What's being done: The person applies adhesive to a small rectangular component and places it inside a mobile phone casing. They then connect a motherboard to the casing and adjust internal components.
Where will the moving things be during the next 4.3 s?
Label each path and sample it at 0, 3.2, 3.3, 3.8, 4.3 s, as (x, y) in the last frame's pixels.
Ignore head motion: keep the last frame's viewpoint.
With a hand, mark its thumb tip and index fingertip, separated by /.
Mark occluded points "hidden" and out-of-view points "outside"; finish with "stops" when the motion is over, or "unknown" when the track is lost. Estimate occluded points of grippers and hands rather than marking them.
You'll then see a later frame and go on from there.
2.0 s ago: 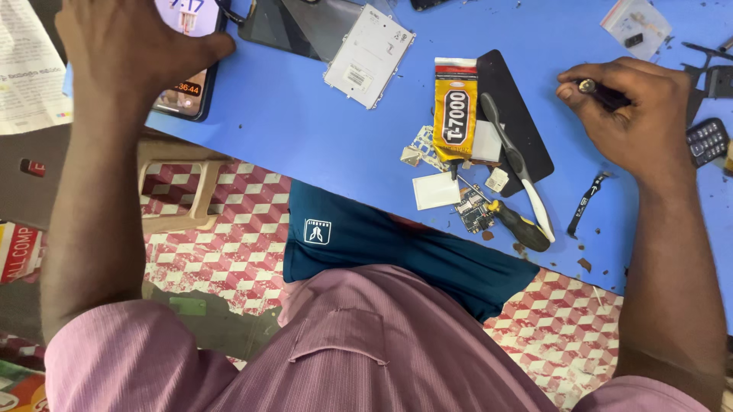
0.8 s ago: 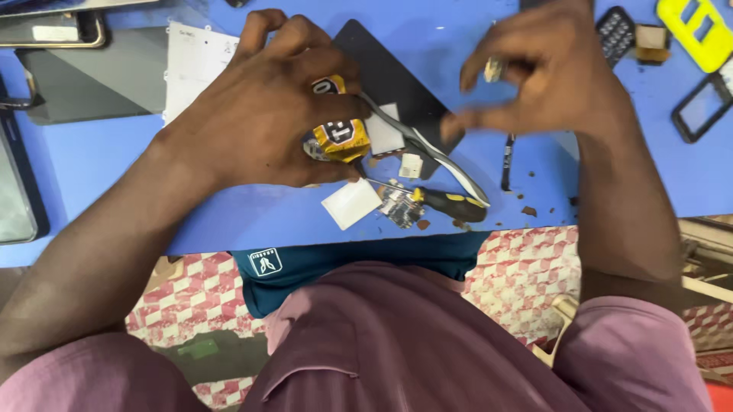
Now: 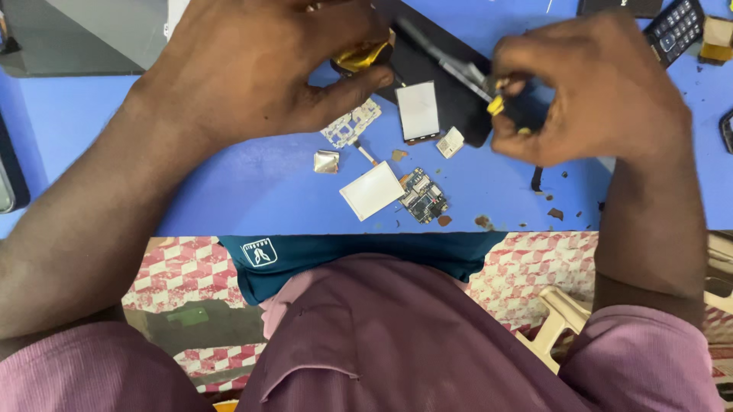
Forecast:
yellow T-7000 glue tube: (357, 51) outside stops
thin precision screwdriver: (502, 84) hidden (613, 41) (495, 89) (465, 142)
black and yellow screwdriver: (499, 106) (548, 32) stops
grey and white toothbrush: (460, 69) outside stops
black keypad phone front casing: (671, 33) hidden outside (464, 22) outside
left hand: (380, 81)/(364, 37) (375, 52)/(382, 32) (378, 53)/(383, 31) (393, 82)/(395, 61) (391, 69)/(396, 50)
right hand: (508, 125)/(515, 86) (562, 25)/(600, 8) (537, 35)/(573, 19) (452, 96)/(488, 64) (428, 156)/(441, 119)

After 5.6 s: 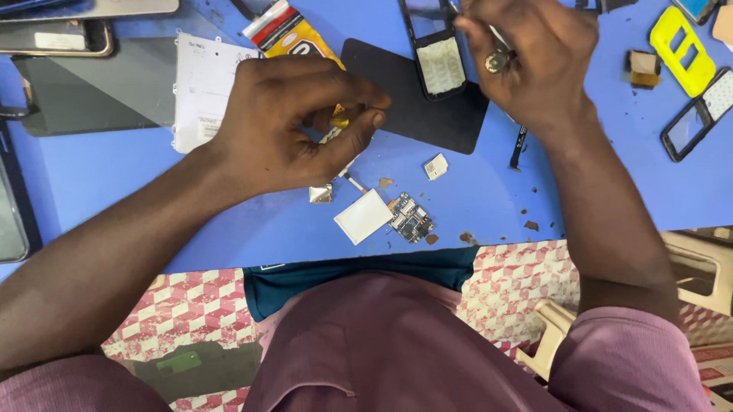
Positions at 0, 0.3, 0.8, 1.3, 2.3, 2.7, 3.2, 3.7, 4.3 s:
thin precision screwdriver: (499, 59) (467, 77) (452, 64) (447, 63) (470, 38) (482, 30) (491, 44) (484, 64) (546, 47)
black keypad phone front casing: (435, 40) (435, 40) (429, 49) (430, 52) (446, 57) (447, 65) (457, 45) (461, 48) (466, 56)
small LCD panel with flex cable: (456, 7) (424, 15) (414, 27) (420, 32) (423, 42) (427, 47) (444, 31) stops
left hand: (373, 118)/(377, 102) (372, 121)/(378, 106) (373, 134)/(374, 118) (379, 143)/(376, 128) (374, 140)/(374, 128) (373, 139)/(372, 125) (375, 140)/(371, 126) (369, 137)/(366, 125) (365, 113)/(355, 57)
right hand: (475, 22)/(486, 22) (450, 47)/(453, 39) (462, 53)/(443, 45) (457, 62)/(430, 31) (445, 85)/(460, 37) (439, 95)/(478, 55) (449, 95)/(501, 73) (491, 84)/(488, 45) (491, 81)/(494, 47)

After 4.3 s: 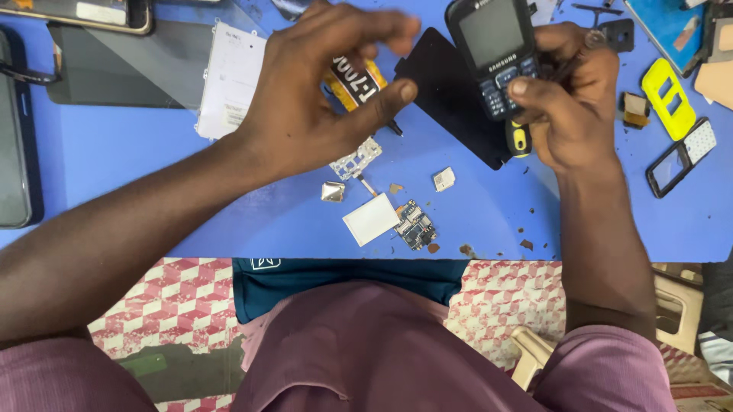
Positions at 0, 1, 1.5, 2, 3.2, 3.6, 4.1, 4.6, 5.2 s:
thin precision screwdriver: (573, 59) (542, 104) (522, 158) (500, 158) (564, 82) (476, 190) (433, 190) (551, 75) (602, 74)
black keypad phone front casing: (496, 57) (458, 97) (473, 97) (453, 99) (425, 81) stops
small LCD panel with flex cable: (490, 29) (443, 70) (437, 99) (422, 95) (461, 91) (450, 70) (432, 38) (421, 36) (435, 70)
white backlight plate: (371, 219) (371, 219) (371, 219) (371, 219) (371, 219) (371, 219) (388, 210) (464, 91) (516, 61)
left hand: (403, 96)/(405, 37) (415, 76)/(407, 77) (377, 108)/(418, 75) (411, 130)/(423, 65) (438, 126)/(413, 64) unknown
right hand: (515, 86)/(522, 53) (482, 108)/(496, 79) (490, 109)/(473, 116) (450, 135)/(450, 113) (517, 95)/(521, 79) (428, 190)/(439, 149) (410, 205)/(412, 181) (485, 102)/(510, 86) (536, 81)/(558, 70)

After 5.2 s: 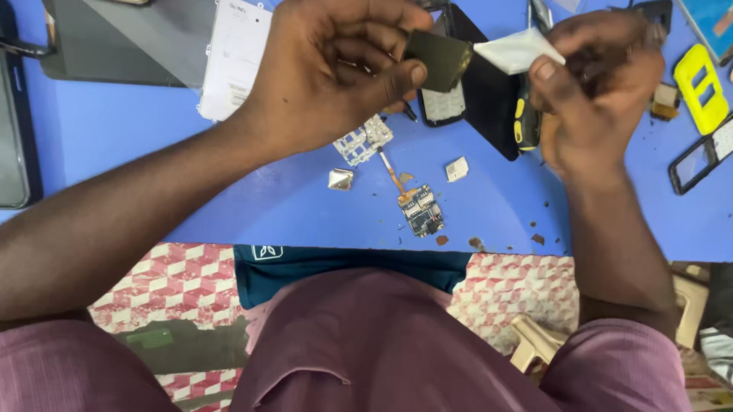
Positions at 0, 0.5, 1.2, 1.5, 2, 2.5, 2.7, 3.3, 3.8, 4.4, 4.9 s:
thin precision screwdriver: (605, 66) (546, 192) (572, 193) (565, 188) (556, 150) (537, 145) (542, 131) (511, 105) (513, 109) (523, 114) (548, 111)
small LCD panel with flex cable: (438, 59) (432, 98) (430, 106) (430, 110) (428, 117) (439, 96) (439, 94) (439, 95) (444, 109) (437, 126) (444, 120)
white backlight plate: (519, 51) (486, 106) (470, 110) (460, 115) (445, 110) (442, 69) (444, 63) (443, 69) (448, 84) (442, 103) (450, 93)
left hand: (419, 78)/(424, 35) (419, 120)/(430, 79) (416, 126)/(422, 120) (410, 124)/(403, 122) (405, 111)/(373, 107) (419, 102)/(379, 79) (420, 91)/(379, 75) (417, 91)/(381, 71) (427, 109)/(418, 85) (422, 123)/(402, 120) (430, 157)/(449, 71)
right hand: (539, 74)/(561, 63) (500, 135)/(496, 139) (492, 135)/(514, 132) (487, 141)/(498, 137) (464, 135)/(482, 121) (467, 119)/(484, 87) (464, 122)/(490, 80) (452, 138)/(449, 90) (456, 132)/(453, 97) (461, 115)/(461, 110) (477, 108)/(474, 108)

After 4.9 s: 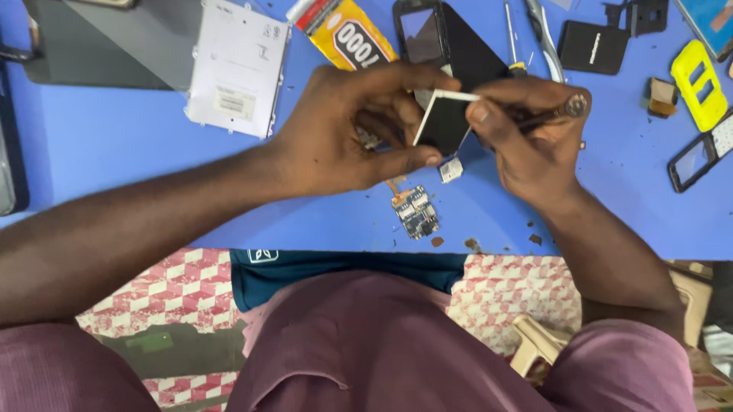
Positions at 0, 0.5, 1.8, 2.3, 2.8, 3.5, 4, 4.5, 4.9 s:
thin precision screwdriver: (550, 116) (530, 118) (534, 135) (502, 150) (514, 122) (516, 121) (537, 118) (534, 133) (522, 141)
small LCD panel with flex cable: (444, 124) (442, 94) (426, 103) (415, 124) (425, 120) (421, 126) (425, 129) (428, 132) (435, 133)
white backlight plate: (451, 98) (449, 69) (423, 79) (418, 115) (428, 101) (423, 110) (425, 113) (428, 122) (435, 129)
left hand: (429, 162)/(450, 75) (423, 132)/(439, 57) (419, 127)/(418, 76) (430, 138)/(433, 104) (427, 117)/(425, 96) (419, 129)/(424, 106) (418, 128)/(430, 101) (429, 140)/(448, 115) (424, 146)/(455, 113)
right hand: (478, 110)/(474, 111) (449, 133)/(459, 84) (453, 134)/(463, 118) (451, 127)/(460, 113) (449, 138)/(461, 116) (449, 156)/(453, 125) (467, 139)/(474, 108) (461, 134)/(478, 115) (458, 132)/(487, 110)

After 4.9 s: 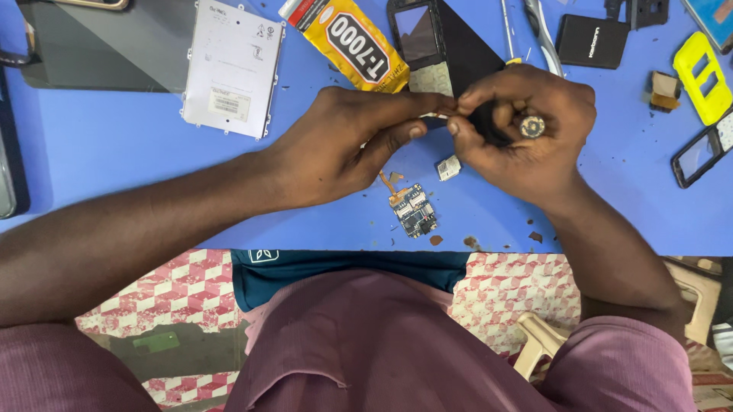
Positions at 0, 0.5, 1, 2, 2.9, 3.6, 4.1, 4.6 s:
thin precision screwdriver: (527, 126) (515, 105) (517, 109) (537, 72) (551, 55) (563, 50) (556, 72) (556, 65)
small LCD panel with flex cable: (433, 119) (434, 120) (431, 114) (444, 78) (448, 85) (460, 80) (450, 89) (449, 62)
white backlight plate: (433, 114) (434, 118) (431, 111) (445, 58) (451, 63) (461, 57) (450, 69) (452, 37)
left hand: (421, 134)/(453, 97) (422, 127)/(456, 41) (422, 131)/(451, 60) (407, 97)/(422, 52) (412, 82)/(427, 79) (418, 116)/(412, 91) (409, 107)/(390, 100) (408, 86)/(397, 64)
right hand: (457, 117)/(488, 93) (456, 125)/(495, 98) (455, 110)/(498, 98) (477, 89)/(477, 62) (487, 76)/(484, 70) (500, 70)/(494, 63) (482, 90)/(491, 85) (492, 79)/(495, 64)

